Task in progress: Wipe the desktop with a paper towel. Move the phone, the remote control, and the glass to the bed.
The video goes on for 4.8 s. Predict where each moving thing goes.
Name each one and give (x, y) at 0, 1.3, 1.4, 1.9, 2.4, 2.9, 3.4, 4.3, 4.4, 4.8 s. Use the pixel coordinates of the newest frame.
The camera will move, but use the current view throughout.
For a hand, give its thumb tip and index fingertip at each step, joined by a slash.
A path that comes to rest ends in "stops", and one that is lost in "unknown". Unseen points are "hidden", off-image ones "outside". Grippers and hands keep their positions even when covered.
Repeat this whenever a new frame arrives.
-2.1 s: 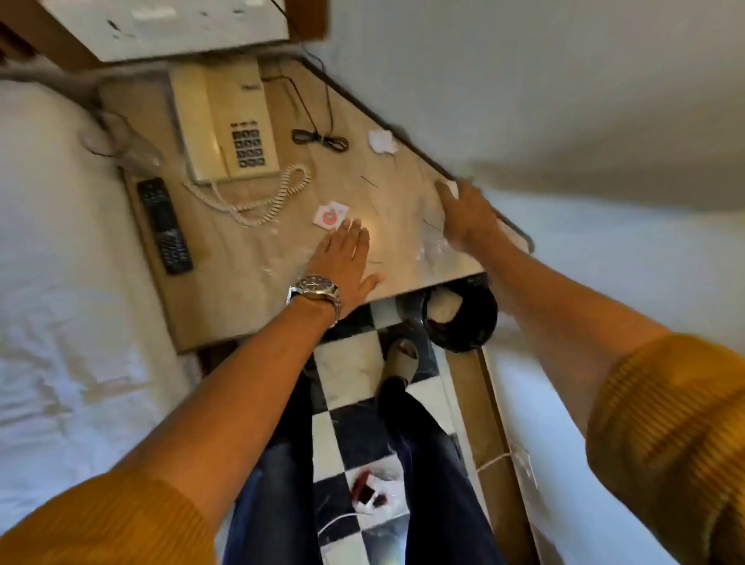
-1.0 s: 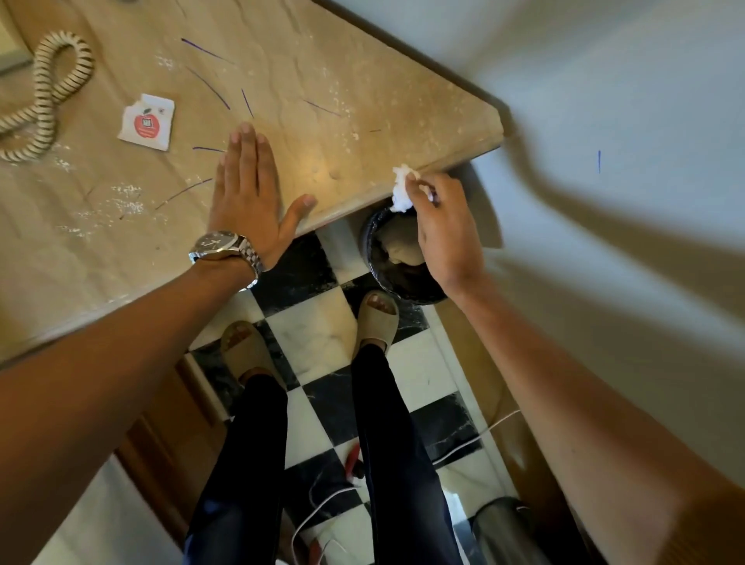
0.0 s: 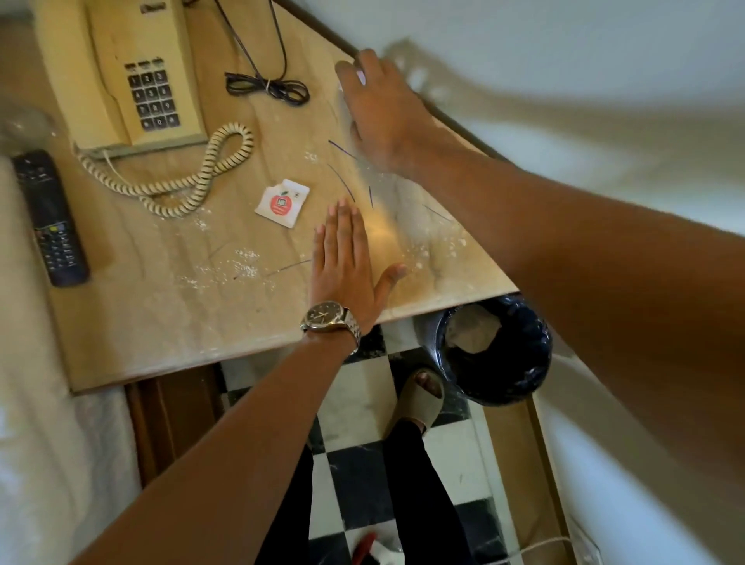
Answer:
torn white sachet with red logo: (283, 203) (283, 203) (283, 203) (283, 203) (318, 165) (516, 271) hidden hidden hidden hidden
beige corded telephone: (122, 72) (122, 72) (122, 72) (122, 72) (122, 72) (122, 72) (122, 72) (160, 71) (169, 77) (178, 78)
left hand: (396, 258)/(342, 207) (396, 260)/(346, 212) (400, 258)/(351, 210) (380, 268)/(355, 228) (379, 266)/(348, 219) (390, 267)/(348, 215) (395, 262)/(350, 212) (83, 93)/(27, 69) (71, 78)/(30, 78) (76, 79)/(82, 116)
right hand: (363, 107)/(341, 58) (501, 401)/(490, 377) (488, 395)/(481, 378) (305, 202)/(307, 189) (340, 159)/(341, 151) (525, 276)/(530, 281) (453, 409)/(457, 385) (154, 88)/(186, 76) (142, 55)/(188, 47) (146, 32)/(224, 4)

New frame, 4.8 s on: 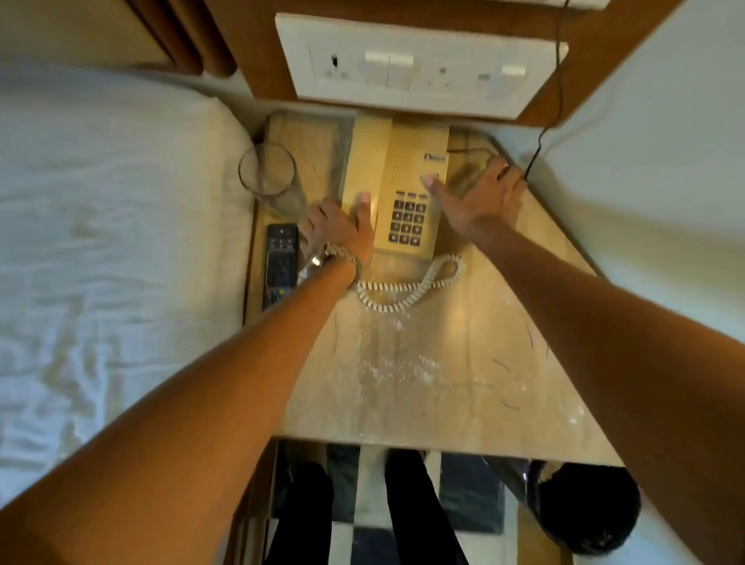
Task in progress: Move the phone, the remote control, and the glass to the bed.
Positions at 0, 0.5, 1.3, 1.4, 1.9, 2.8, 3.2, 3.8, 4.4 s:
beige corded telephone: (395, 186) (418, 230) (128, 238) (89, 160) (128, 189) (84, 181) stops
black remote control: (281, 263) (281, 263) (281, 263) (281, 263) (281, 263) (224, 273) (150, 199) (146, 211) (146, 211)
clear drinking glass: (274, 181) (274, 181) (274, 181) (274, 181) (274, 181) (274, 181) (274, 181) (262, 176) (16, 258)
left hand: (362, 196)/(331, 208) (387, 222)/(359, 241) outside outside (34, 215)/(28, 217) (65, 273)/(7, 214) (2, 297)/outside outside (51, 347)/(23, 315)
right hand: (429, 180)/(484, 169) (443, 238)/(425, 266) (74, 311)/(123, 289) (32, 234)/(103, 230) (140, 192)/(165, 182) (177, 287)/(211, 273) (138, 205)/(158, 194) (230, 197)/(251, 135) outside/(15, 232)

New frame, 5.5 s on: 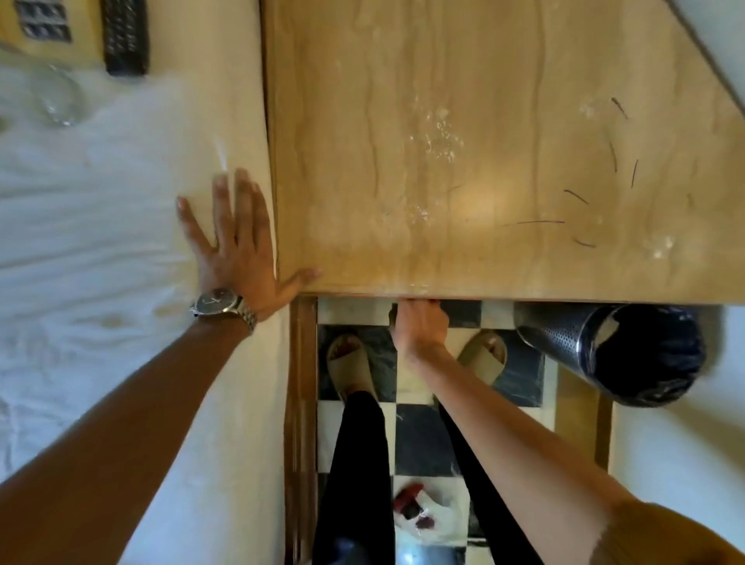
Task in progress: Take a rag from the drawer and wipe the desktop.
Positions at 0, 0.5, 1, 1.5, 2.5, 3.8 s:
wooden drawer: hidden hidden (417, 349) (424, 350) (441, 309) hidden
yellow-green rag: hidden hidden (407, 323) (410, 325) (608, 136) (572, 77)
left hand: (320, 271)/(256, 190) (334, 295)/(275, 195) (338, 296)/(278, 197) (394, 409)/(345, 295) (359, 310)/(386, 232) (314, 75)/(290, 22)
right hand: (402, 319)/(406, 308) (430, 320)/(424, 296) (408, 424)/(409, 410) (435, 336)/(436, 323) (585, 116)/(612, 122) (536, 86)/(550, 39)

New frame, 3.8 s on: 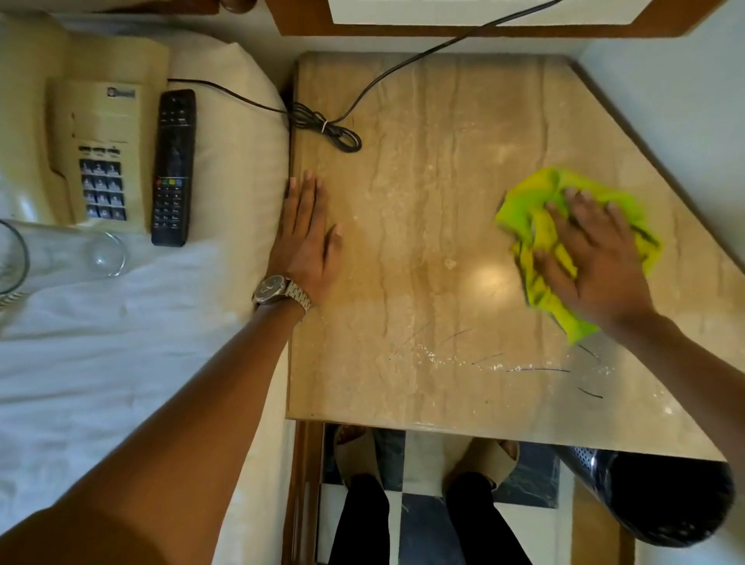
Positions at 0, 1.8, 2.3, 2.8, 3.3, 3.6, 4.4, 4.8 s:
yellow-green rag: (573, 245) outside (534, 298) outside (418, 366) (630, 342) (520, 307) (444, 137)
right hand: (539, 246)/(552, 204) outside (520, 326)/(533, 274) outside (408, 409)/(389, 353) (610, 369)/(587, 305) (505, 336)/(484, 277) (409, 157)/(424, 104)

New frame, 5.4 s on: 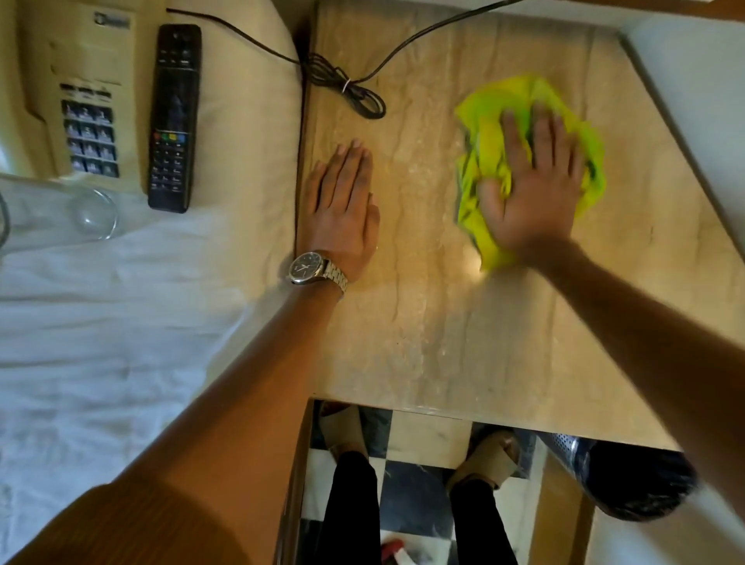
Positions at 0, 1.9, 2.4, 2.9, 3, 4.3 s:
yellow-green rag: (526, 163) hidden hidden hidden (652, 260) (392, 366)

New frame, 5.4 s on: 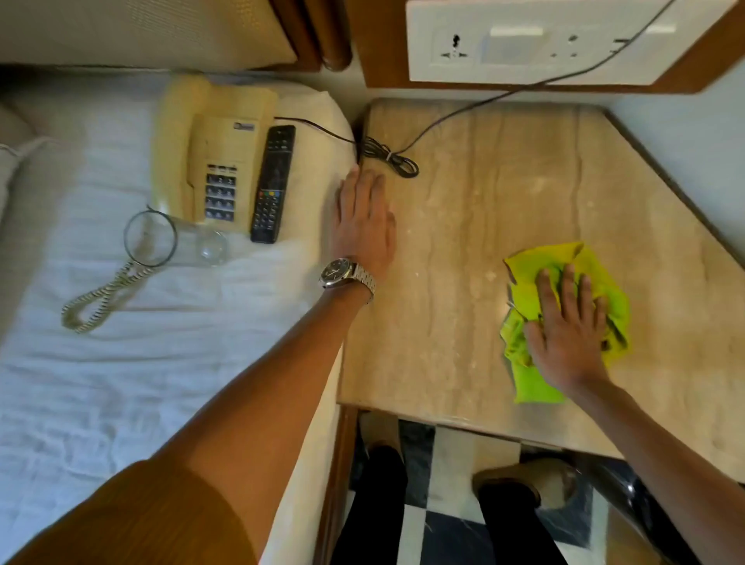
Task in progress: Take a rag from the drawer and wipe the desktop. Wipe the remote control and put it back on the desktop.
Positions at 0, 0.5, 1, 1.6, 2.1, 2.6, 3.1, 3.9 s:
black remote control: (272, 184) (279, 173) (462, 281) (494, 316) (519, 284) (505, 302) (510, 305) (516, 347)
yellow-green rag: (563, 319) (552, 291) (597, 323) (555, 298) (607, 276) (551, 271) (562, 270) (590, 339)
left hand: (384, 211)/(373, 180) (286, 215)/(263, 205) (429, 289)/(428, 281) (481, 324)/(474, 303) (507, 314)/(489, 290) (502, 308)/(492, 301) (504, 315)/(488, 307) (502, 390)/(481, 361)
right hand: (529, 321)/(547, 281) (518, 298)/(528, 253) (589, 320)/(582, 293) (525, 321)/(525, 279) (585, 289)/(601, 252) (554, 287)/(533, 260) (568, 278)/(560, 249) (566, 361)/(570, 321)

